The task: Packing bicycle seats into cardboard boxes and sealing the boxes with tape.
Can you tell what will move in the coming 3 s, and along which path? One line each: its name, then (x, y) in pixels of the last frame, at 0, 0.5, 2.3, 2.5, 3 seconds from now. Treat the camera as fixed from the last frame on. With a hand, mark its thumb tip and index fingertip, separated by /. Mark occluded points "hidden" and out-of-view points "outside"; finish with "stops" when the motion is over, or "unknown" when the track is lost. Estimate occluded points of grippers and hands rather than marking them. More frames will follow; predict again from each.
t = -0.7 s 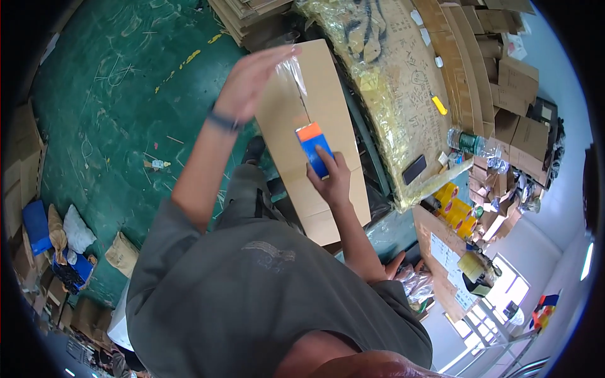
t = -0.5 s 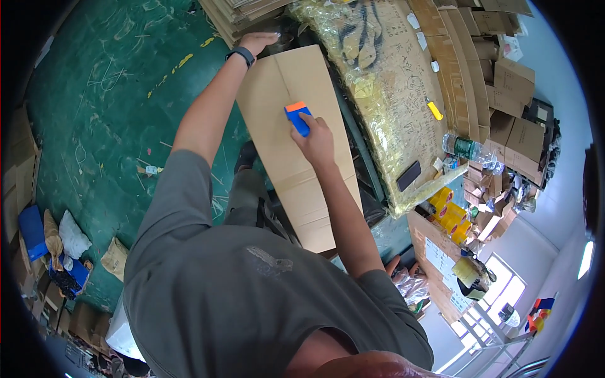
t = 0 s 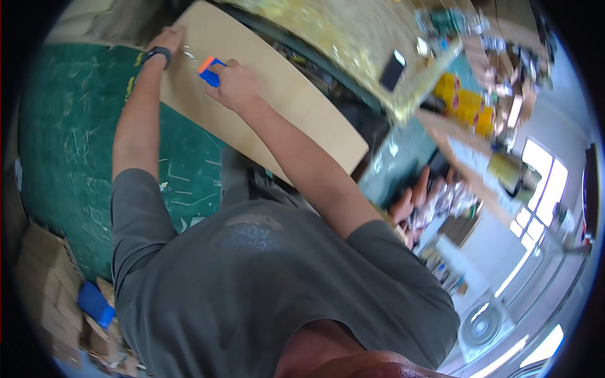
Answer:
blue and orange tape dispenser: (212, 72) (347, 184) (329, 173) (314, 91) (336, 23)
long cardboard box: (255, 99) (255, 99) (255, 99) (255, 99) (257, 114)
left hand: (196, 17)/(182, 24) (337, 140)/(330, 116) (327, 134)/(328, 118) (257, 86)/(243, 67) (174, 17)/(159, 31)
right hand: (223, 83)/(227, 69) (350, 197)/(351, 183) (356, 172)/(344, 169) (354, 100)/(354, 91) (367, 153)/(374, 150)

